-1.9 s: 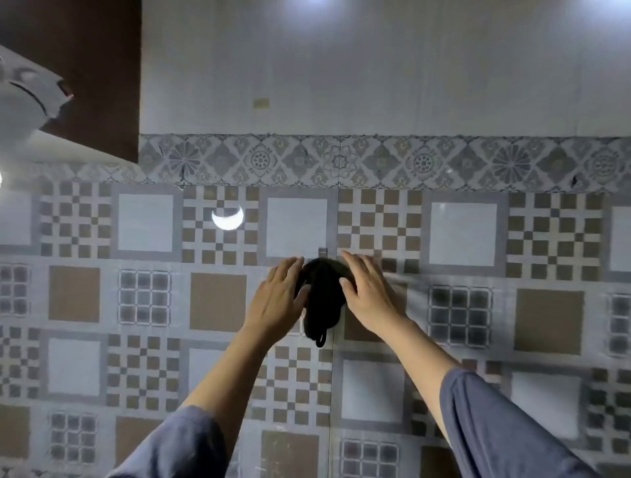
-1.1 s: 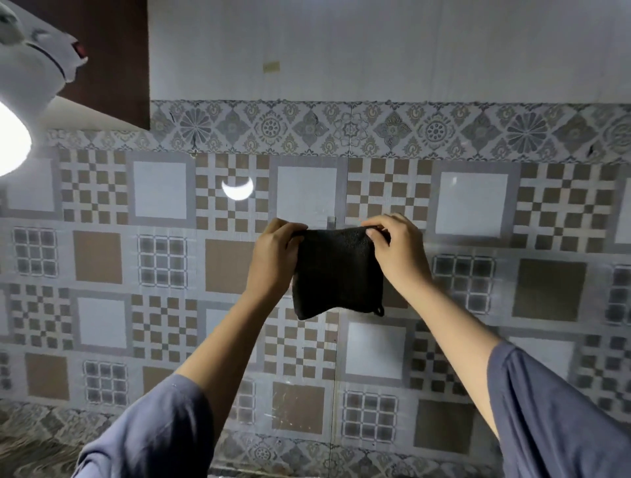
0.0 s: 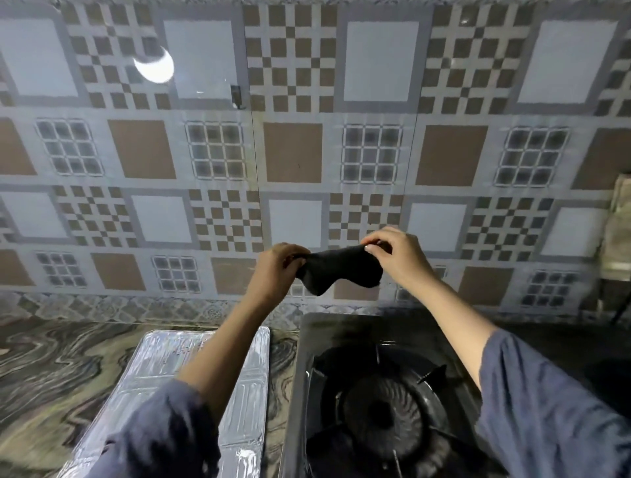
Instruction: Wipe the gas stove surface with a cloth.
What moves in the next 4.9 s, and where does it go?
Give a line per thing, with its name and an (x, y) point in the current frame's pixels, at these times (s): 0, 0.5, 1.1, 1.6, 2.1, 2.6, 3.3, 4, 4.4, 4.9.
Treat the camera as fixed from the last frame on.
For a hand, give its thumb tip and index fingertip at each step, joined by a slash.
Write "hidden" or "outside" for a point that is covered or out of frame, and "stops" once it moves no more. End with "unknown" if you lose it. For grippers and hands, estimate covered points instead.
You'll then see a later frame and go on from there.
black cleaning cloth: (340, 268) (334, 330) (324, 331) (333, 329) (360, 325) (385, 328) (428, 330) (475, 334) (517, 337) (552, 337)
left hand: (300, 257)/(309, 251) (310, 352)/(314, 339) (300, 351)/(303, 334) (303, 345)/(304, 326) (309, 331)/(304, 316) (321, 322)/(317, 308) (361, 318)/(356, 314) (402, 320)/(396, 320) (431, 321)/(423, 322) (458, 323)/(449, 322)
right hand: (368, 244)/(361, 242) (359, 326)/(354, 328) (289, 331)/(289, 313) (305, 335)/(298, 309) (332, 332)/(322, 307) (354, 330)/(345, 306) (396, 331)/(384, 309) (444, 334)/(429, 311) (485, 334)/(470, 312) (518, 332)/(502, 314)

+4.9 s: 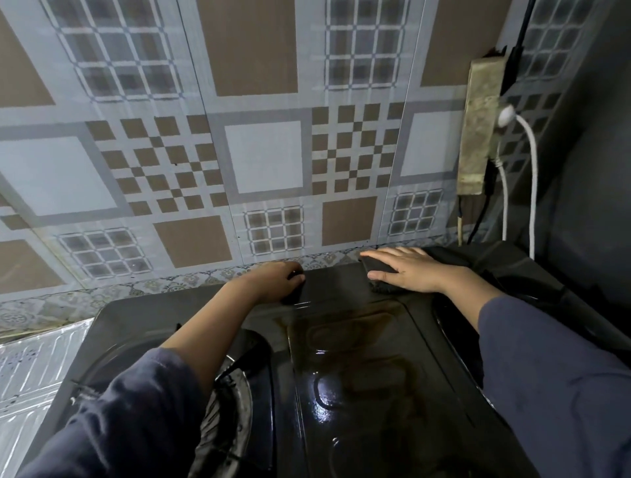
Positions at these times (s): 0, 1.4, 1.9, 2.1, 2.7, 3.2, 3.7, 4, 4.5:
black cleaning cloth: (406, 269) (442, 261) (433, 265) (415, 269) (401, 281) (384, 292) (340, 311) (307, 315) (314, 343)
left hand: (304, 276)/(302, 274) (327, 281)/(327, 261) (303, 289)/(304, 264) (292, 291)/(294, 267) (284, 293)/(286, 268) (268, 298)/(270, 271) (253, 300)/(255, 273) (248, 297)/(254, 273) (247, 297)/(255, 273)
right hand: (369, 273)/(360, 252) (406, 248)/(418, 243) (391, 259)/(404, 244) (371, 268)/(385, 250) (370, 267)/(406, 252) (348, 282)/(388, 268) (296, 305)/(325, 279) (273, 327)/(277, 295) (281, 358)/(278, 329)

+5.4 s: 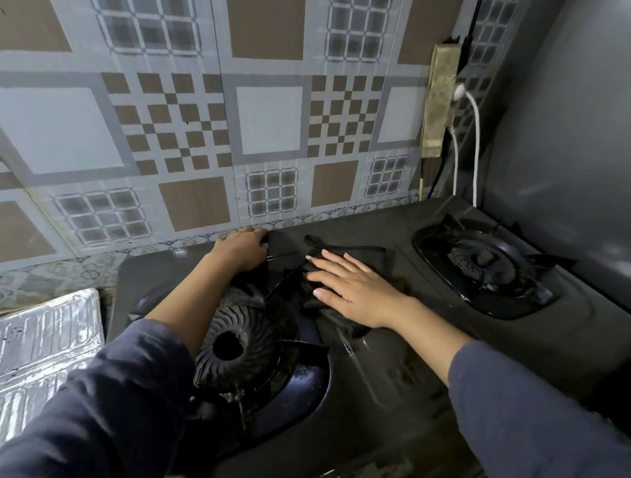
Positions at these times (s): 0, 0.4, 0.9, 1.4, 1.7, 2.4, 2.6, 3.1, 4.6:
black cleaning cloth: (345, 284) (372, 286) (370, 279) (404, 272) (417, 294) (403, 350) (407, 363) (484, 364) (568, 364)
left hand: (265, 243)/(266, 228) (299, 246)/(296, 226) (302, 245)/(297, 224) (342, 251)/(342, 233) (346, 260)/(345, 241) (346, 277)/(350, 254) (348, 278)/(353, 257) (394, 299)/(390, 272) (411, 324)/(408, 293)
right hand: (315, 290)/(303, 272) (355, 284)/(342, 261) (341, 281)/(336, 248) (365, 270)/(374, 247) (382, 279)/(398, 259) (346, 359)/(347, 315) (365, 388)/(351, 340) (461, 379)/(439, 338) (535, 343)/(528, 323)

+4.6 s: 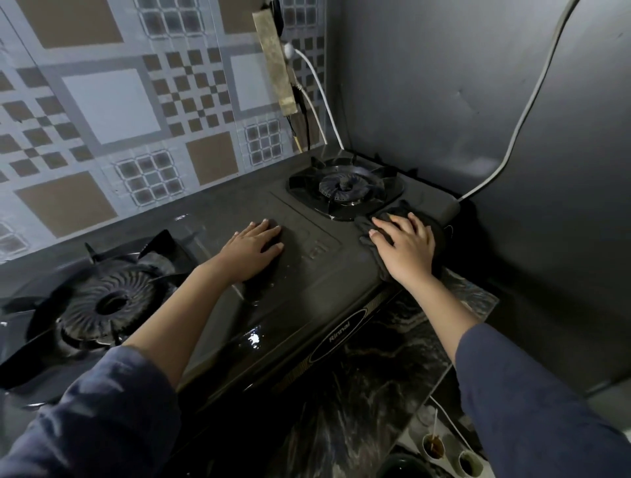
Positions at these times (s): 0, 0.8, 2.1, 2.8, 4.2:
black cleaning cloth: (399, 237) (340, 276) (289, 328) (270, 347) (156, 433)
left hand: (280, 244)/(279, 224) (264, 273)/(270, 250) (204, 333)/(223, 306) (166, 365)/(186, 335) (22, 446)/(58, 408)
right hand: (372, 228)/(371, 218) (308, 271)/(312, 250) (246, 325)/(250, 298) (222, 348)/(222, 320) (95, 439)/(111, 394)

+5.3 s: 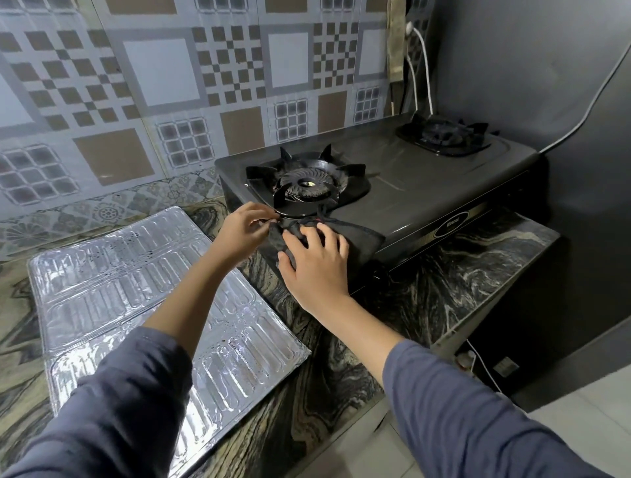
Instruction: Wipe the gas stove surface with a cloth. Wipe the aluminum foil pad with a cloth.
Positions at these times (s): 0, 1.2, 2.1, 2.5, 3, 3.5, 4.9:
black cleaning cloth: (325, 248) (389, 225) (364, 237) (361, 227) (370, 207) (408, 161) (136, 292)
left hand: (270, 220)/(277, 213) (310, 244)/(296, 232) (340, 232)/(324, 225) (364, 238)/(334, 216) (362, 227)/(344, 215) (361, 132)/(380, 108) (95, 304)/(94, 286)
right hand: (284, 255)/(288, 242) (362, 232)/(349, 217) (377, 221)/(368, 194) (373, 221)/(367, 197) (380, 199)/(381, 193) (408, 118)/(428, 72) (148, 269)/(144, 261)

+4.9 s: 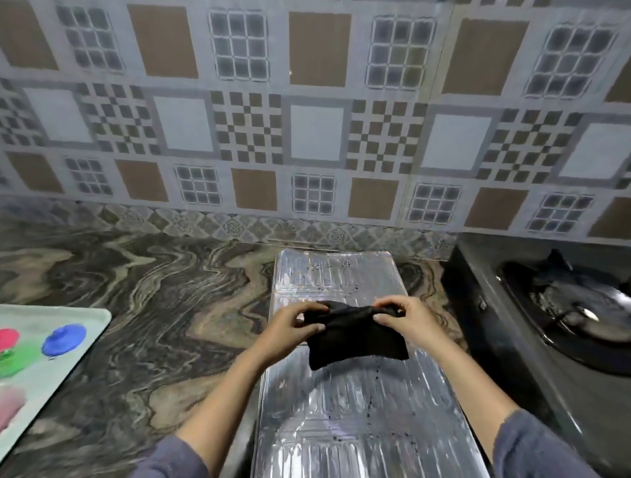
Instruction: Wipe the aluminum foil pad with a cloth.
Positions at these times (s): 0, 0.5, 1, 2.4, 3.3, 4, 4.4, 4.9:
black cleaning cloth: (355, 333) (350, 296) (339, 285) (333, 273) (294, 274) (307, 278) (354, 278) (358, 286)
left hand: (324, 326)/(330, 309) (325, 289)/(330, 276) (306, 275)/(306, 263) (290, 290)/(278, 273) (273, 306)/(263, 285) stops
right hand: (372, 317)/(370, 306) (366, 282)/(363, 274) (358, 274)/(362, 256) (313, 262)/(349, 257) (276, 271)/(297, 252) (299, 280)/(296, 260) (343, 278)/(348, 259) (346, 286)/(369, 275)

